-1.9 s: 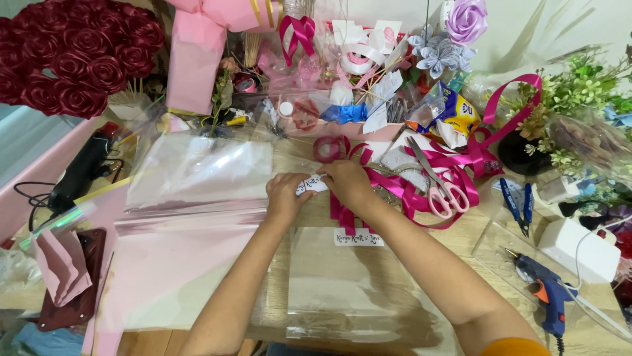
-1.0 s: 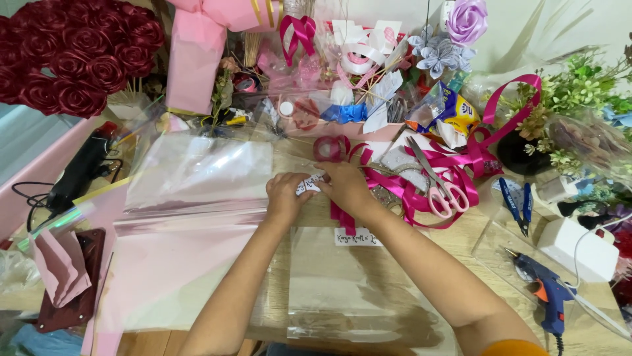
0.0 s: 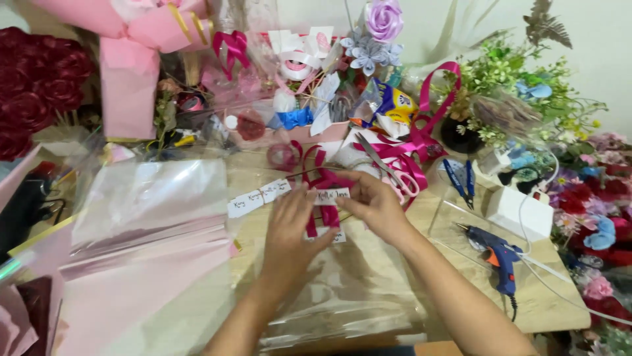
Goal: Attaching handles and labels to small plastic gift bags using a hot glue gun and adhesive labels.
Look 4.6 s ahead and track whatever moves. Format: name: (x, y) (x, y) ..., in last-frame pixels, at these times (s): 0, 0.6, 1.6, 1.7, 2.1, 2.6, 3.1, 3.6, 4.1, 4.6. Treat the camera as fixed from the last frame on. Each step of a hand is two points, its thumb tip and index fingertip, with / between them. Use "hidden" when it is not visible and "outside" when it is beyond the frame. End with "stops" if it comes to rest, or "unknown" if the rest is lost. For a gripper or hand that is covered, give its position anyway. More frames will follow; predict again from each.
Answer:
blue hot glue gun: (496, 249) (496, 249) (487, 275) (473, 275) (443, 273) (439, 271) (441, 271) (446, 273) (451, 274) (452, 275)
white "Karya Kraft n' Love" label: (328, 196) (384, 260) (403, 253) (402, 254) (394, 253) (393, 253) (391, 252) (385, 247) (376, 240) (372, 238)
left hand: (337, 228)/(315, 188) (384, 267)/(380, 257) (396, 255)/(399, 254) (398, 257)/(399, 253) (399, 261)/(402, 259) (399, 263)/(402, 252) (393, 260)/(397, 253) (381, 251)/(385, 245) (371, 244)/(376, 243) (373, 244)/(377, 242)
right hand: (336, 203)/(338, 176) (482, 275)/(486, 275) (486, 296)/(464, 287) (466, 300)/(453, 285) (438, 292)/(426, 286) (433, 288)/(421, 281) (435, 289)/(424, 288) (439, 290)/(429, 291) (445, 291)/(435, 290) (443, 291)/(434, 293)

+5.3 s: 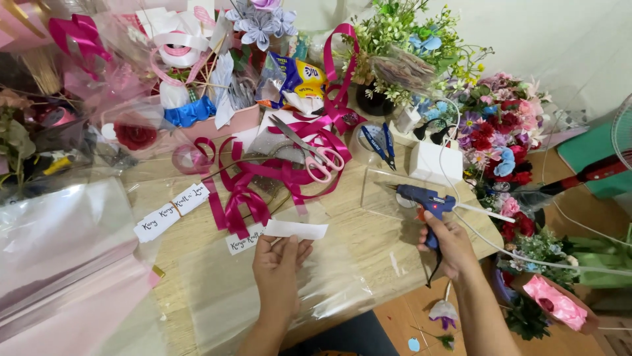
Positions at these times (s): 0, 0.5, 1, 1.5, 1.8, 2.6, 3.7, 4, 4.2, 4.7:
blue hot glue gun: (427, 201) (414, 199) stops
white "Karya Kraft n' Love" label: (295, 229) (300, 230) (290, 233) (277, 234) (272, 232) (282, 249) (261, 234) stops
left hand: (293, 238)/(288, 229) (296, 254)/(296, 238) (291, 248)/(290, 245) (280, 247)/(277, 246) (273, 247)/(272, 245) (249, 260)/(245, 253) (235, 252)/(234, 255) stops
right hand: (426, 214)/(426, 220) (417, 207)/(427, 226) (325, 261)/(327, 260) (297, 261)/(305, 264) (291, 255)/(296, 257) (312, 261)/(312, 258) (278, 224)/(279, 225) stops

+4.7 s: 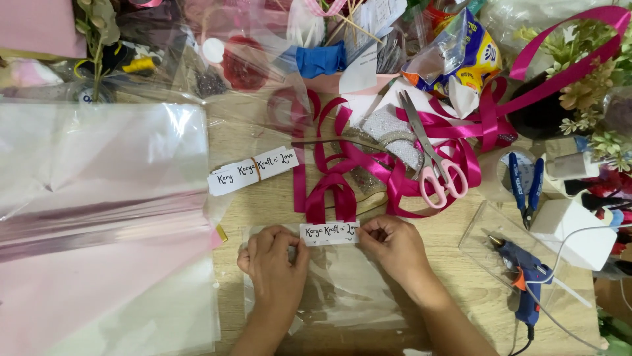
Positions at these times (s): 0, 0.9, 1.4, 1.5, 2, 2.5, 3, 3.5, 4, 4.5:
white "Karya Kraft n' Love" label: (330, 232) (331, 228) (331, 228) (331, 228) (331, 228) (331, 228) (331, 228) (331, 228) (331, 228) (338, 249)
clear plastic gift bag with pink ribbon handles: (331, 285) (331, 285) (331, 285) (331, 285) (331, 285) (331, 285) (331, 285) (331, 285) (332, 296) (341, 326)
left hand: (303, 244)/(301, 251) (341, 270)/(325, 232) (339, 274)/(323, 235) (338, 274)/(322, 236) (339, 267)/(330, 231) (335, 269)/(319, 231) (288, 275)/(254, 250) (266, 304)/(246, 302) (254, 323)/(253, 316) (280, 345)/(281, 349)
right hand: (358, 234)/(361, 238) (338, 272)/(335, 236) (344, 274)/(345, 239) (341, 273)/(343, 238) (337, 271)/(333, 236) (343, 268)/(348, 230) (366, 278)/(371, 245) (370, 300)/(366, 287) (367, 313)/(361, 297) outside/(296, 342)

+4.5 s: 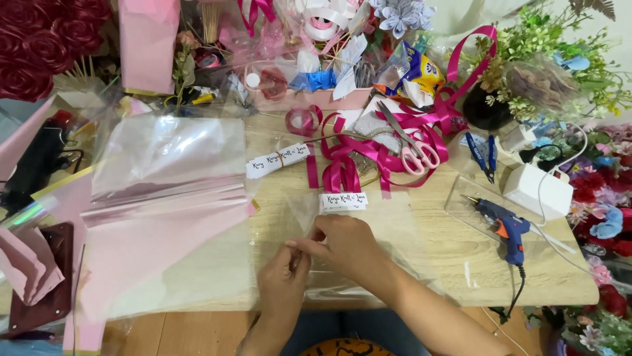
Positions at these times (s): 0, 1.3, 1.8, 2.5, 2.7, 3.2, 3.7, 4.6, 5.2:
rubber-banded stack of white labels: (278, 159) (278, 159) (278, 159) (278, 159) (278, 159) (278, 159) (278, 159) (327, 198) (350, 223)
white "Karya Kraft n' Love" label: (344, 200) (399, 171) (416, 166) (356, 187) (350, 215) (355, 214) (357, 188) stops
white "@flowlie.gift" label: hidden hidden hidden hidden hidden hidden hidden (340, 208) (347, 233)
clear plastic gift bag with pink ribbon handles: (351, 249) (436, 239) (501, 241) (364, 257) (354, 274) (352, 255) stops
left hand: (305, 251)/(306, 258) (317, 252)/(305, 222) (358, 230)/(348, 200) (295, 264)/(266, 222) (290, 264)/(265, 229) (333, 290)/(319, 253) (308, 241)/(300, 217) (316, 197)/(330, 181) (344, 203)/(366, 218)
right hand: (292, 243)/(316, 246) (456, 174)/(453, 192) (528, 169)/(513, 184) (449, 212)/(439, 219) (416, 222)/(413, 238) (415, 219)/(415, 241) (385, 247)/(391, 211) (375, 216)/(378, 216) (364, 216)/(369, 187)

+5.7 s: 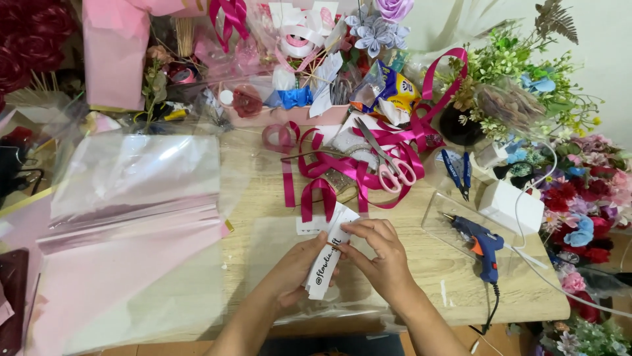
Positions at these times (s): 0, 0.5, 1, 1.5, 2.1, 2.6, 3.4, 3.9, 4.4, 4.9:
blue hot glue gun: (482, 237) (482, 237) (482, 237) (482, 237) (482, 236) (491, 236) (401, 247) (392, 247) stops
rubber-banded stack of white labels: (330, 251) (333, 257) (292, 214) (242, 178) stops
white "@flowlie.gift" label: (327, 261) (334, 257) (406, 208) (397, 228) (360, 246) (367, 250) (358, 240) (358, 243) (357, 241) (343, 229)
left hand: (326, 232)/(345, 246) (332, 240)/(348, 253) (287, 196)/(300, 211) (334, 222)/(335, 218) (352, 244)/(358, 233) (360, 248)/(367, 237) (351, 239)/(356, 231) (353, 241)/(357, 225) (350, 239)/(352, 237) (336, 231)/(341, 232)
right hand: (341, 246)/(343, 225) (348, 247)/(352, 246) (413, 212)/(422, 194) (400, 232)/(403, 235) (483, 255)/(500, 251) (490, 255)/(506, 249) (398, 261)/(387, 260) (391, 263)/(384, 254) stops

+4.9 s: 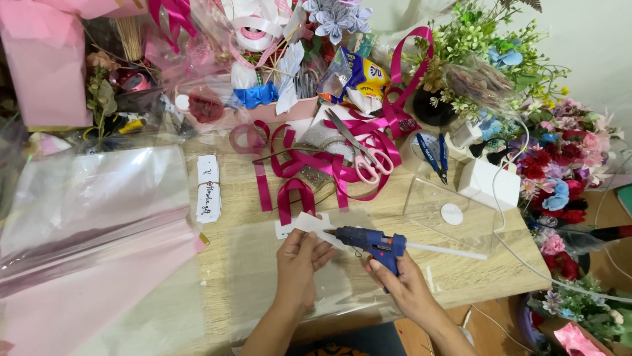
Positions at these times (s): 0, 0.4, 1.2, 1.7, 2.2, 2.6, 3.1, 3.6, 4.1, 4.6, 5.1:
blue hot glue gun: (374, 243) (378, 245) (381, 244) (379, 244) (372, 245) (371, 247) (425, 222) (459, 212) stops
white "@flowlie.gift" label: (320, 230) (312, 226) (309, 226) (318, 228) (316, 227) (314, 227) (323, 234) (331, 239) (330, 278) (330, 290) (332, 290)
left hand: (313, 233)/(318, 234) (305, 229)/(309, 219) (307, 232)/(309, 216) (315, 233)/(321, 218) (316, 235)/(320, 217) (316, 238)/(320, 220) (317, 239)/(316, 227) (321, 250)/(330, 248) (320, 275)/(326, 281) (322, 282)/(331, 294) (325, 283)/(334, 294)
right hand: (374, 263)/(368, 252) (377, 263)/(372, 260) (378, 261)/(374, 256) (375, 263)/(369, 254) (373, 265)/(367, 251) (372, 268)/(371, 256) (415, 239)/(429, 255) (457, 221)/(460, 232) (388, 244)/(386, 239) (344, 257)/(338, 255) (343, 265)/(341, 262)

